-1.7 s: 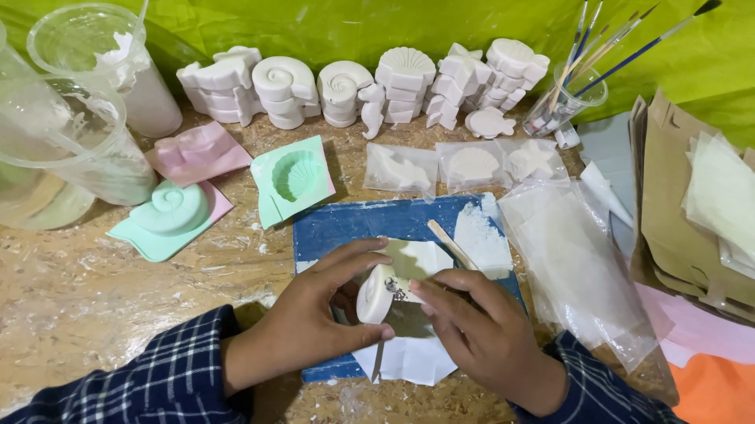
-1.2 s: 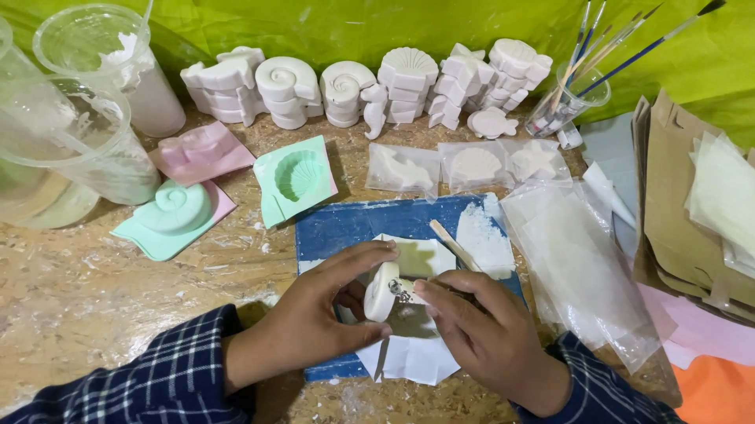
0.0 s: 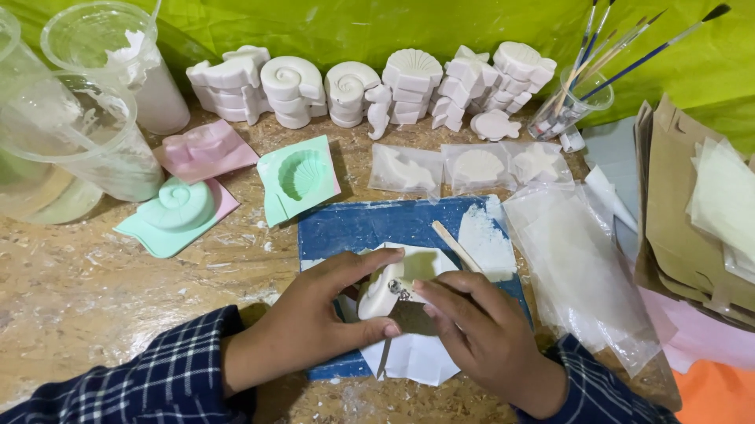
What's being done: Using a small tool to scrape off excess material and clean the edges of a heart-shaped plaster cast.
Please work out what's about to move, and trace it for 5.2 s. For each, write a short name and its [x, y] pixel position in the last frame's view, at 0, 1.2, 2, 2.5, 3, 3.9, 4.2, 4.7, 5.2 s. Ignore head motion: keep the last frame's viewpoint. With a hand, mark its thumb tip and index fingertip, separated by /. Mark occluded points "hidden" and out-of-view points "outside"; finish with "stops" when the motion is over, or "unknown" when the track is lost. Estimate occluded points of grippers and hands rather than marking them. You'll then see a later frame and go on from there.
black-and-white speckled sanding stick: [421, 294] [421, 295] [418, 299] [412, 314] [413, 326] [418, 311] [413, 321] [412, 317] [417, 306]
left hand: [394, 331]/[400, 253] [390, 336]/[396, 242] [389, 339]/[395, 238] [388, 336]/[391, 233] [391, 344]/[397, 242] [387, 333]/[398, 263] [389, 334]/[396, 265] [385, 330]/[395, 255] [392, 322]/[397, 261]
right hand: [436, 306]/[420, 281] [439, 302]/[422, 280] [439, 303]/[419, 285] [428, 320]/[408, 301] [431, 329]/[413, 313] [437, 314]/[421, 296] [428, 323]/[412, 305] [428, 322]/[413, 301] [432, 313]/[419, 290]

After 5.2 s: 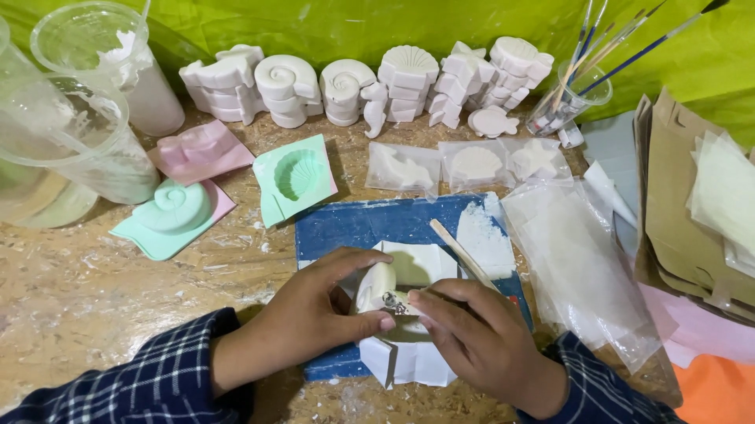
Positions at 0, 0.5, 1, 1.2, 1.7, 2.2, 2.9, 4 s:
white plaster shell cast: [376, 291] [379, 289] [381, 282] [380, 284] [382, 285] [384, 290] [392, 301] [388, 299]
black-and-white speckled sanding stick: [415, 306] [418, 293] [413, 309] [414, 304] [414, 311] [416, 306] [418, 309] [425, 284]
left hand: [390, 323]/[394, 261] [390, 340]/[394, 246] [390, 339]/[391, 232] [389, 341]/[390, 238] [389, 341]/[397, 239] [387, 346]/[395, 242] [386, 360]/[399, 245] [385, 354]/[403, 247]
right hand: [431, 313]/[417, 291] [432, 301]/[419, 277] [429, 316]/[413, 294] [430, 312]/[415, 288] [429, 318]/[415, 295] [430, 313]/[416, 289] [429, 316]/[415, 291] [438, 295]/[425, 267]

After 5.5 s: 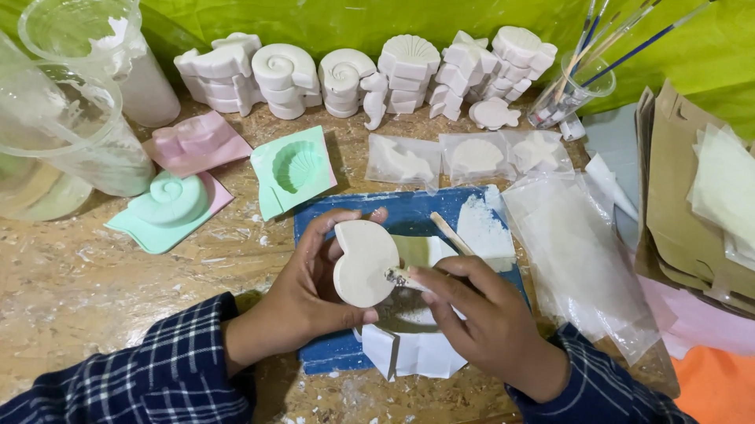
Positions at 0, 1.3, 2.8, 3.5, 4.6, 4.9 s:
white plaster shell cast: [366, 264] [367, 267] [376, 281] [361, 256] [373, 262] [395, 242]
black-and-white speckled sanding stick: [418, 284] [416, 293] [490, 209] [498, 215] stops
thin wooden stick: [459, 243] [459, 243] [459, 243] [471, 233] [483, 238] [514, 225]
folded white paper tray: [409, 307] [409, 307] [409, 307] [409, 307] [407, 267] [411, 272]
left hand: [376, 317]/[359, 217] [374, 322]/[363, 218] [365, 328]/[382, 230] [355, 300]/[367, 206] [386, 315]/[383, 204] [393, 296]/[385, 173]
right hand: [432, 293]/[415, 266] [433, 301]/[415, 276] [489, 217]/[480, 184] [466, 234]/[470, 225] [455, 232]/[467, 190] [502, 223]/[496, 190]

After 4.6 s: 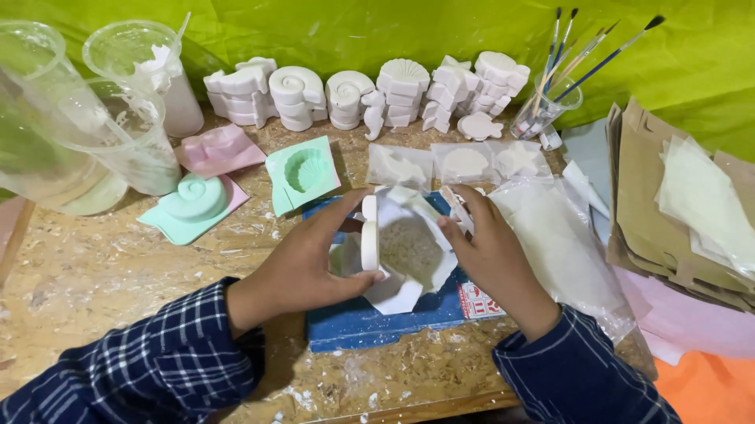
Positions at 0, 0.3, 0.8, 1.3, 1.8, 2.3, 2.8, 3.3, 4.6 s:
white plaster shell cast: [370, 236] [388, 214] [397, 210] [406, 226] [411, 235] [408, 230] [396, 214] [390, 208] [396, 227]
thin wooden stick: [459, 211] [477, 193] [426, 237] [431, 221] [429, 221] [427, 226] [424, 241] [423, 244] [436, 216]
left hand: [382, 280]/[378, 188] [386, 251]/[380, 162] [394, 256]/[387, 162] [403, 268]/[406, 177] [407, 277]/[412, 187] [406, 272]/[410, 182] [396, 263]/[386, 168] [396, 256]/[373, 167] [392, 238]/[385, 198]
right hand: [442, 218]/[452, 185] [480, 207]/[475, 182] [450, 253]/[434, 234] [446, 243]/[439, 223] [446, 240]/[439, 223] [444, 245]/[434, 227] [445, 259]/[433, 241] [438, 260]/[431, 243] [452, 237]/[447, 220]

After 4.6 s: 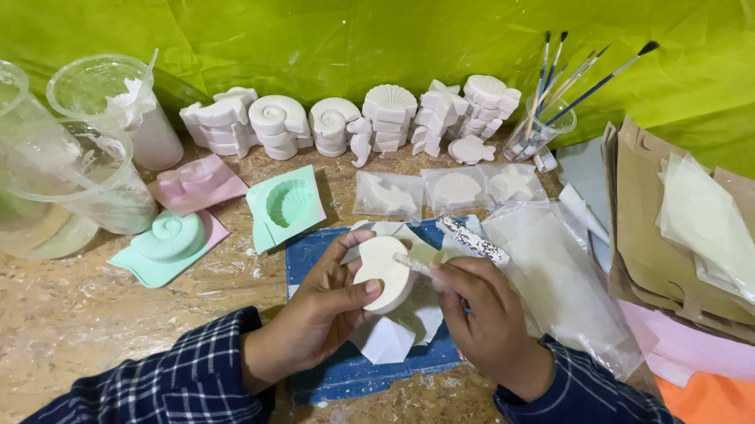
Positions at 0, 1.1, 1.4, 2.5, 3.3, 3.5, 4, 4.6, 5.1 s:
white plaster shell cast: [383, 273] [387, 275] [380, 287] [383, 306] [386, 283] [382, 281] [381, 273] [392, 297] [384, 296]
thin wooden stick: [423, 269] [419, 285] [420, 280] [419, 294] [463, 284] [441, 295] [424, 300] [428, 265] [417, 297]
left hand: [378, 288]/[371, 240] [376, 286]/[397, 237] [375, 284]/[398, 247] [380, 302]/[383, 267] [385, 289]/[387, 269] [386, 286]/[385, 266] [389, 292]/[387, 248] [387, 301]/[395, 252] [378, 290]/[390, 257]
right hand: [444, 282]/[438, 266] [447, 290]/[436, 278] [445, 290]/[437, 275] [444, 298]/[440, 286] [434, 303]/[431, 286] [423, 305]/[414, 274] [420, 312]/[411, 270] [443, 280]/[435, 260] [435, 303]/[428, 286]

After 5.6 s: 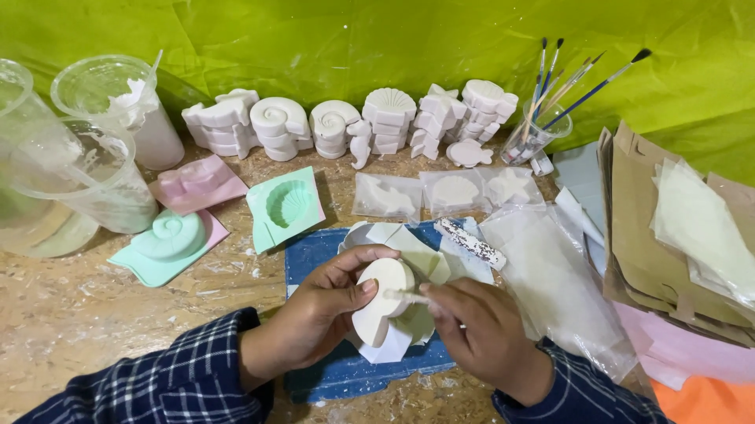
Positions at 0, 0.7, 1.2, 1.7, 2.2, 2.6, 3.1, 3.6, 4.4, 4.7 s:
thin wooden stick: [415, 299] [414, 303] [407, 317] [412, 305] [415, 305] [414, 310] [410, 321] [413, 324] [411, 326] [430, 261]
left hand: [377, 286]/[395, 257] [374, 279]/[391, 249] [375, 281]/[386, 258] [384, 299]/[382, 264] [385, 294]/[399, 259] [383, 293]/[395, 257] [384, 300]/[396, 259] [389, 306]/[403, 267] [390, 296]/[406, 246] [391, 305]/[407, 246]
right hand: [432, 310]/[426, 289] [429, 315]/[431, 297] [424, 325]/[427, 311] [429, 317]/[433, 303] [434, 316]/[436, 302] [430, 322]/[434, 306] [429, 330]/[431, 315] [431, 330]/[434, 318] [429, 333]/[431, 320] [440, 279]/[444, 267]

